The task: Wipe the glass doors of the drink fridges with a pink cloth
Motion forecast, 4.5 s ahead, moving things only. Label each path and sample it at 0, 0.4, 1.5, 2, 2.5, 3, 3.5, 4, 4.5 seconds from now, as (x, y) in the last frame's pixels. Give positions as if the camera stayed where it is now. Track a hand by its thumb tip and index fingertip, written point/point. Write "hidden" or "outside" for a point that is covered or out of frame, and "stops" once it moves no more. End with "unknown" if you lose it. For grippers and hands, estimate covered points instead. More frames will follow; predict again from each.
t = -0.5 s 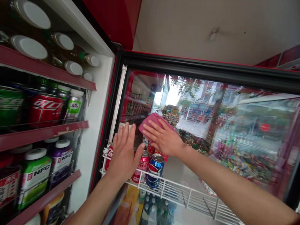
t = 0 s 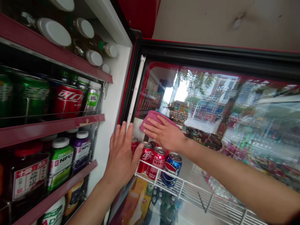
pink cloth: (157, 125) (146, 123) (251, 155) (212, 142) (235, 148) outside outside (268, 141) (259, 173)
glass fridge door: (213, 162) (217, 166) (251, 185) (260, 185) (270, 185) (252, 177) (236, 170) (239, 179) (272, 201)
left hand: (140, 144)/(133, 125) (144, 147)/(137, 127) (225, 175)/(220, 149) unknown
right hand: (152, 139)/(142, 130) (142, 137)/(132, 130) (239, 171)/(236, 158) (202, 154)/(198, 138) (226, 162)/(220, 145) (287, 170)/(298, 153) (284, 155)/outside (252, 144)/(248, 130) (288, 160)/(254, 149)

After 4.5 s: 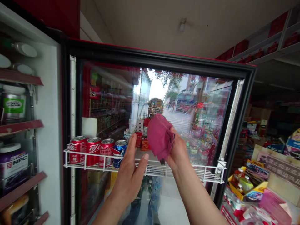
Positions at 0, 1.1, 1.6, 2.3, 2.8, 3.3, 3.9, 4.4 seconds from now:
pink cloth: (160, 136) (133, 219) (128, 211) (64, 130) (97, 110) (105, 109) (131, 111) (145, 104)
glass fridge door: (152, 153) (152, 153) (152, 153) (152, 153) (152, 153) (161, 147) (165, 143) (167, 145)
left hand: (145, 153)/(134, 135) (130, 204)/(129, 203) (120, 207)/(113, 209) (63, 127)/(70, 119) (112, 114)/(98, 101) (114, 113)/(104, 99) (138, 119)/(135, 104) (153, 111)/(146, 96)
right hand: (170, 124)/(161, 122) (146, 200)/(140, 197) (130, 203)/(127, 203) (94, 215)/(94, 193) (120, 183)/(120, 164) (133, 131)/(129, 119) (149, 129)/(146, 115) (162, 133)/(161, 120)

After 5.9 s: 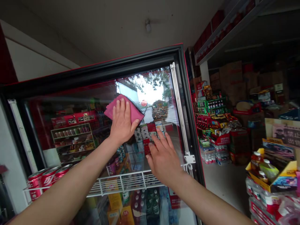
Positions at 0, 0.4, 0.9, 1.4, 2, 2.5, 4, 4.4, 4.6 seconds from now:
pink cloth: (124, 111) (160, 104) (145, 115) (167, 123) (131, 133) (105, 134) (47, 149) (51, 152) (63, 150)
glass fridge door: (112, 159) (115, 155) (114, 158) (111, 159) (110, 162) (108, 164) (86, 167) (88, 167) (89, 169)
left hand: (139, 120)/(128, 101) (173, 115)/(171, 96) (157, 128)/(157, 109) (175, 137)/(181, 123) (142, 146)/(143, 128) (121, 141)/(109, 126) (60, 146)/(39, 140) (50, 141)/(39, 147) (64, 140)/(52, 144)
right hand: (147, 154)/(149, 146) (159, 149)/(161, 139) (163, 147)/(164, 139) (162, 148)/(164, 134) (131, 151)/(133, 138) (116, 157)/(118, 143) (70, 167)/(68, 153) (72, 167)/(73, 152) (76, 166)/(77, 151)

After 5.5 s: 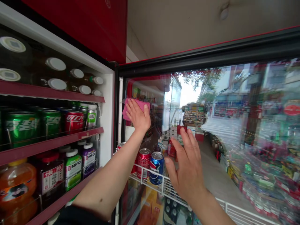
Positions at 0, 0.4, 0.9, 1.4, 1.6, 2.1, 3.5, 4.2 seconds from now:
pink cloth: (136, 110) (156, 112) (149, 107) (177, 110) (161, 106) (216, 105) outside (291, 112)
glass fridge door: (197, 166) (193, 164) (205, 167) (224, 176) (229, 174) (231, 172) outside (219, 170)
left hand: (146, 107)/(133, 100) (165, 120)/(159, 103) (159, 107)/(144, 97) (189, 121)/(180, 101) (172, 108)/(156, 96) (236, 115)/(218, 93) outside (251, 140)/(265, 109)
right hand: (169, 156)/(171, 139) (168, 152)/(170, 137) (185, 157)/(188, 141) (202, 161)/(206, 144) (215, 164)/(219, 146) (249, 181)/(251, 160) outside (264, 129)/(269, 107)

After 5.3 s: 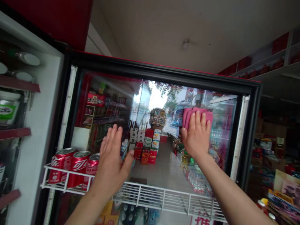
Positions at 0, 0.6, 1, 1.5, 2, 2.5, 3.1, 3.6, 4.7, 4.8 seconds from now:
pink cloth: (197, 121) (149, 116) (173, 122) (117, 108) (86, 118) (128, 138) (83, 135) (113, 138) (168, 150) (168, 149)
glass fridge door: (152, 166) (141, 168) (115, 165) (87, 154) (73, 161) (70, 170) (64, 174) (119, 175) (152, 174) (152, 174)
blue Pepsi can: (108, 175) (108, 175) (108, 175) (108, 175) (108, 175) (108, 175) (108, 175) (108, 175) (119, 172) (118, 172)
left hand: (130, 150)/(121, 128) (116, 148)/(106, 126) (101, 143)/(90, 122) (78, 146)/(65, 125) (58, 153)/(43, 132) (59, 161)/(42, 137) (55, 174)/(39, 148) (94, 171)/(83, 147) (148, 175)/(144, 169) (144, 172)/(140, 167)
right hand: (183, 128)/(193, 113) (144, 128)/(142, 113) (161, 127)/(170, 113) (107, 116)/(109, 101) (74, 133)/(67, 120) (127, 150)/(115, 143) (77, 150)/(65, 145) (110, 151)/(98, 146) (170, 164)/(158, 159) (169, 164)/(157, 159)

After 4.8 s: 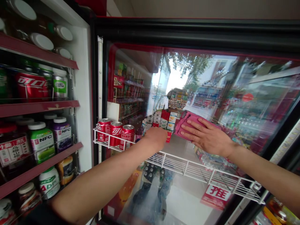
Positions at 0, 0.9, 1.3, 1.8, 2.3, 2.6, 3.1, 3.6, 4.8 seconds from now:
pink cloth: (193, 127) (150, 116) (197, 126) (213, 115) (171, 115) (211, 123) (256, 110) (209, 103) (150, 78)
glass fridge door: (180, 144) (180, 144) (176, 145) (171, 139) (171, 137) (176, 135) (184, 131) hidden (158, 127)
left hand: (167, 144)/(163, 139) (141, 122)/(137, 113) (169, 134)/(161, 115) (165, 135)/(157, 115) (174, 135)/(165, 115) unknown
right hand: (192, 140)/(181, 134) (148, 130)/(140, 122) (195, 140)/(186, 128) (196, 124)/(202, 108) (166, 129)/(161, 116) (201, 136)/(201, 120) (229, 113)/(255, 98) (201, 119)/(203, 100) (141, 91)/(140, 76)

